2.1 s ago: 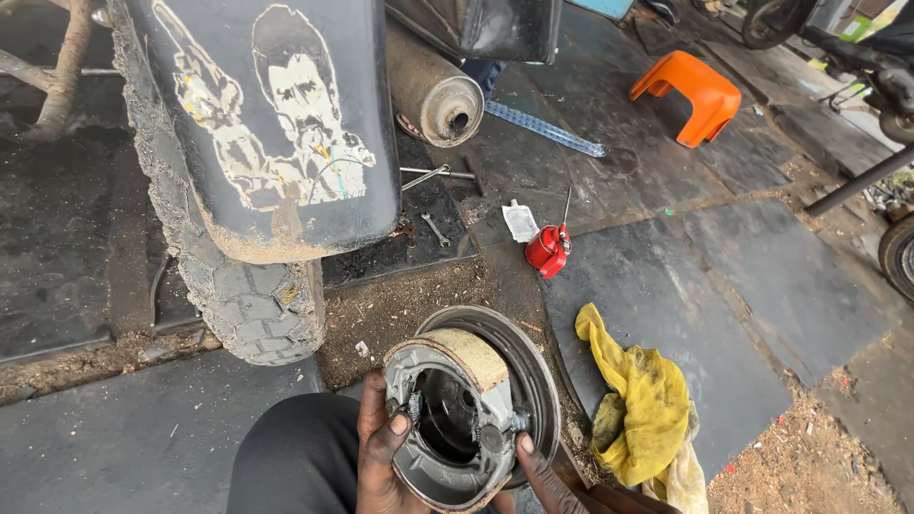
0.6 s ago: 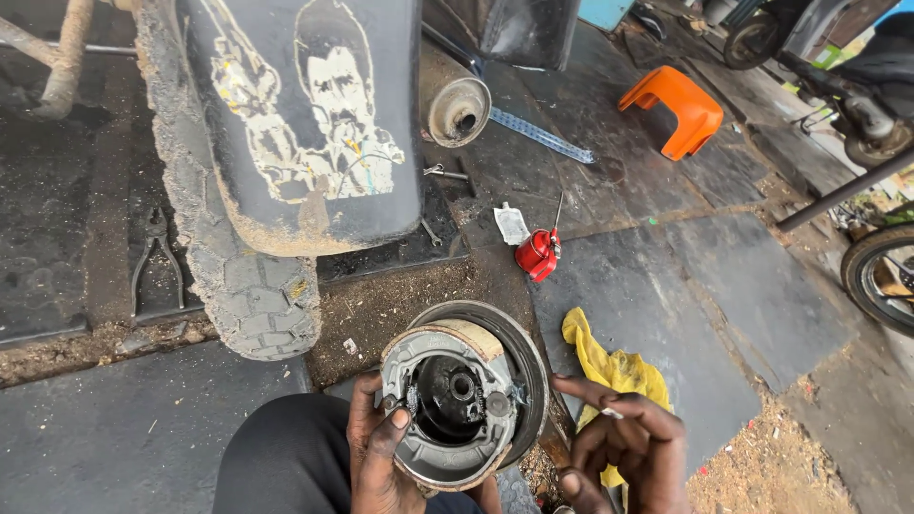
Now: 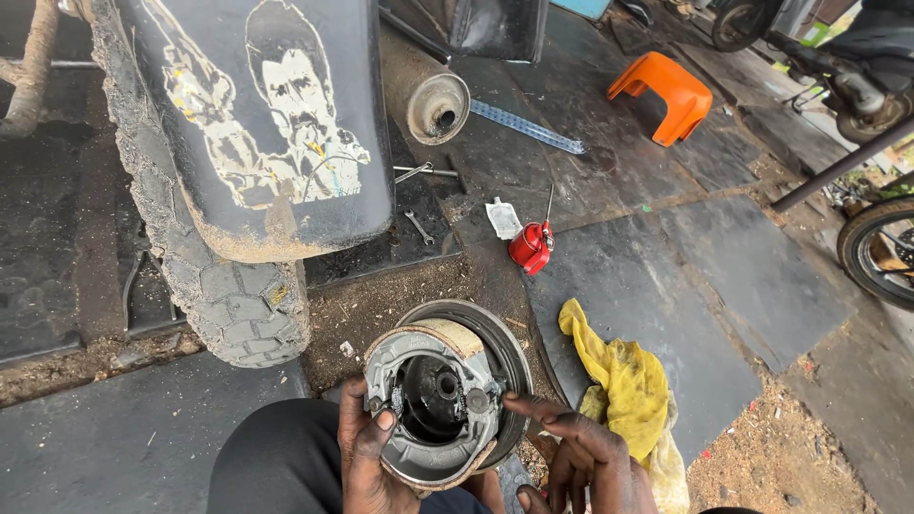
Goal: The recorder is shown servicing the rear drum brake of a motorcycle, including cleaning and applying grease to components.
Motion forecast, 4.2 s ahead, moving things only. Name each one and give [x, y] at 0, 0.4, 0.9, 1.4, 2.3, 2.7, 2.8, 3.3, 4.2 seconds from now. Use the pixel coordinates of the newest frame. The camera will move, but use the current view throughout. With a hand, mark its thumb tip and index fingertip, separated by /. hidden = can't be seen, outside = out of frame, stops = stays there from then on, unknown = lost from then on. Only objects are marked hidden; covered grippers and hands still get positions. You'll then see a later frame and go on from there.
left hand: [389, 412]/[378, 379] [395, 413]/[385, 378] [399, 415]/[390, 378] [400, 411]/[391, 375] [454, 420]/[426, 376] [459, 424]/[423, 375] [461, 422]/[425, 374] [457, 414]/[419, 369] [475, 427]/[440, 369]
right hand: [527, 478]/[554, 411] [539, 474]/[583, 413] [532, 479]/[556, 395] [544, 462]/[555, 430] [585, 437]/[566, 381] [554, 443]/[529, 374] [548, 443]/[525, 372] [550, 447]/[528, 387] [537, 433]/[512, 379]

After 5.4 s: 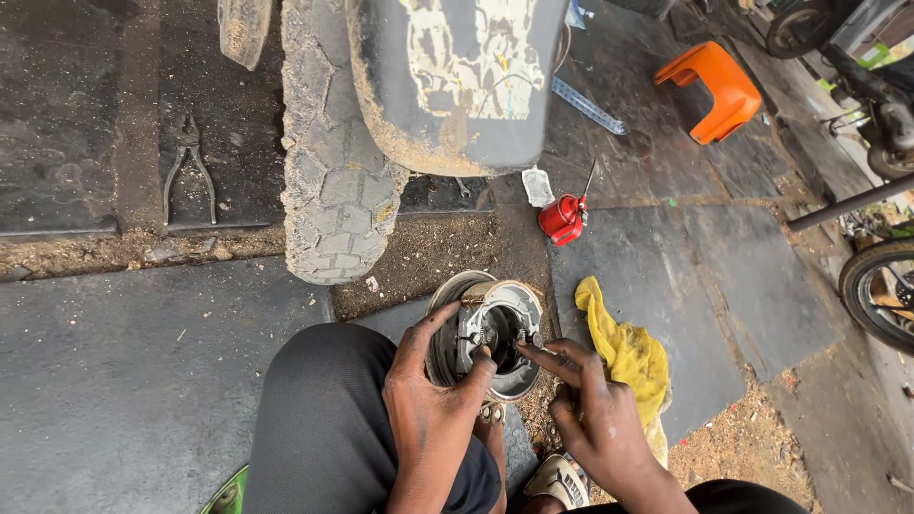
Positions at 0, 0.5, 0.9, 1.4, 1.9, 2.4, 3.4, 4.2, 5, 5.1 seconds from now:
left hand: [486, 361]/[455, 307] [485, 359]/[453, 307] [505, 379]/[480, 313] [508, 379]/[484, 317] [479, 354]/[448, 308] [481, 356]/[449, 308] [504, 379]/[486, 315] [503, 365]/[479, 312] [506, 355]/[481, 307] [506, 353]/[480, 307]
right hand: [568, 402]/[562, 345] [561, 404]/[553, 340] [562, 385]/[557, 334] [544, 392]/[529, 337] [569, 397]/[568, 330] [556, 406]/[550, 324] [552, 393]/[526, 341] [543, 410]/[521, 349] [530, 389]/[545, 386] [533, 401]/[547, 402]

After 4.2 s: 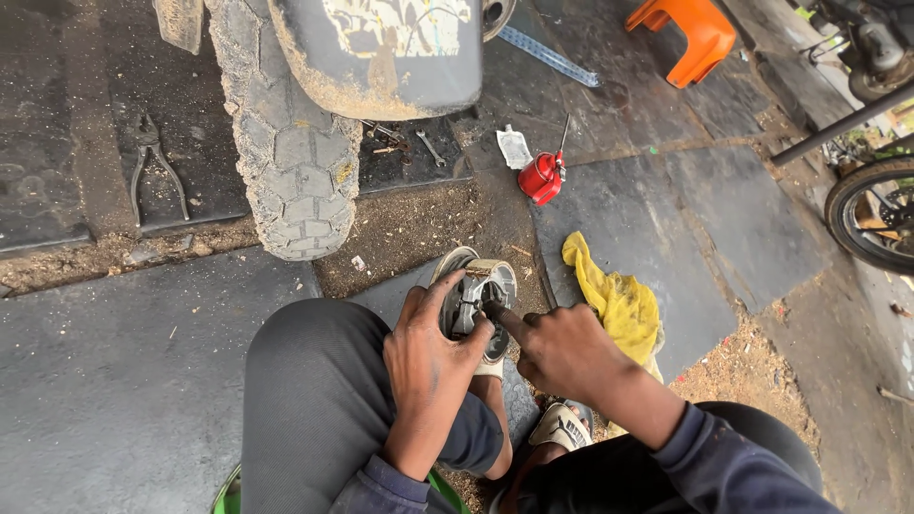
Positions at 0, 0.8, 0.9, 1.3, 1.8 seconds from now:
right hand: [532, 362]/[506, 306] [519, 344]/[533, 339] [524, 355]/[537, 355] [499, 383]/[521, 372] [520, 369]/[511, 279]

